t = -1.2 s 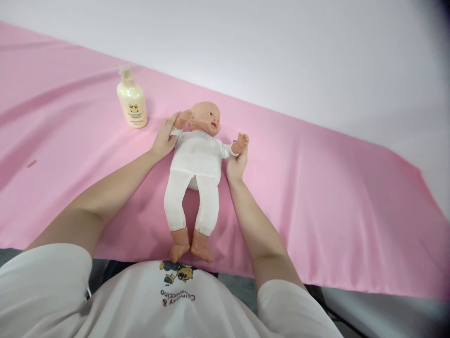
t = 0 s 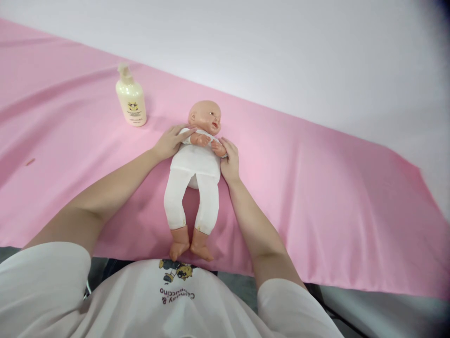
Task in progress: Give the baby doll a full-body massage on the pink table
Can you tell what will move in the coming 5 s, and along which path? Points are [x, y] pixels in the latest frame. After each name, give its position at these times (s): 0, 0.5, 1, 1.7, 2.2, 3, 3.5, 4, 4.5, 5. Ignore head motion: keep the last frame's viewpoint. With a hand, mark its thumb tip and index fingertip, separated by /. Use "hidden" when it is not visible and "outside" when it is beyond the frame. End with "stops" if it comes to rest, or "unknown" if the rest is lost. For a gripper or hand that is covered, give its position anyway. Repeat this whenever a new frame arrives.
left hand: [186, 139]/[195, 130] [179, 131]/[160, 104] [185, 136]/[184, 114] [186, 137]/[190, 120] [173, 126]/[163, 102] [175, 125]/[170, 106] [181, 136]/[184, 116] [179, 130]/[178, 118] [175, 133]/[172, 113] [173, 138]/[180, 124]
right hand: [223, 155]/[218, 140] [233, 150]/[258, 138] [226, 150]/[233, 134] [224, 151]/[226, 137] [230, 150]/[248, 134] [229, 149]/[235, 139] [230, 146]/[237, 131] [224, 146]/[231, 135] [225, 147]/[239, 133] [225, 152]/[227, 151]

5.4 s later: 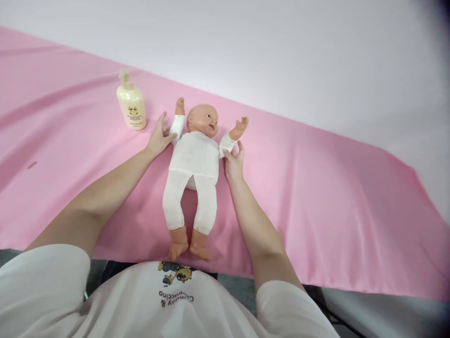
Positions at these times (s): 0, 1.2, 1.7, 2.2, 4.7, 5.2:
left hand: [179, 134]/[169, 113] [179, 137]/[179, 128] [181, 143]/[181, 130] [177, 140]/[176, 128] [184, 139]/[179, 126] [168, 120]/[160, 114]
right hand: [225, 148]/[238, 138] [224, 149]/[224, 145] [223, 149]/[221, 147] [224, 153]/[232, 141] [245, 196]/[218, 205] [224, 248]/[205, 234]

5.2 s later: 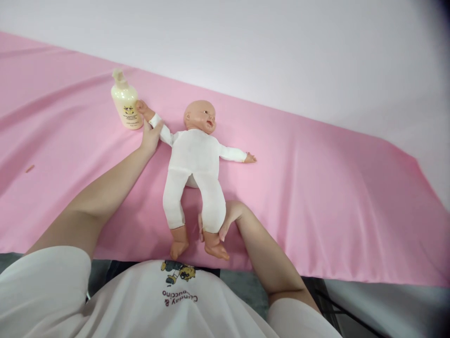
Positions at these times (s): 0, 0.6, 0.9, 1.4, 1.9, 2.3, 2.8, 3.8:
left hand: [165, 118]/[156, 113] [187, 145]/[192, 131] [187, 149]/[197, 142] [171, 128]/[168, 114] [165, 118]/[159, 115] [171, 128]/[168, 114] [190, 154]/[195, 142] [161, 120]/[162, 113]

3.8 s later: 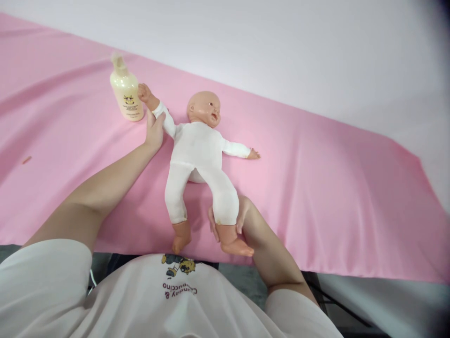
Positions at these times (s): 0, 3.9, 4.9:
left hand: [162, 111]/[164, 103] [189, 142]/[193, 127] [173, 124]/[164, 110]
right hand: [246, 235]/[216, 226] [223, 183]/[206, 181] unknown

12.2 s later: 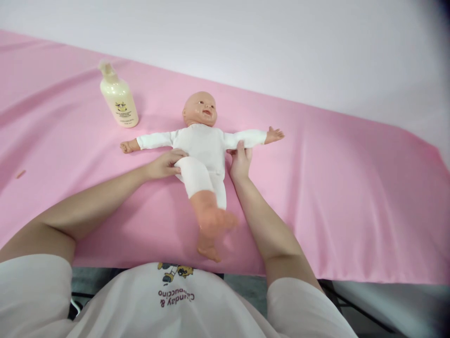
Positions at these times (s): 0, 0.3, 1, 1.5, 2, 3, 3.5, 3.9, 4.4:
right hand: [243, 140]/[235, 140] [220, 152]/[218, 141] [247, 138]/[238, 140] [234, 145]/[231, 137] [233, 144]/[232, 137] unknown

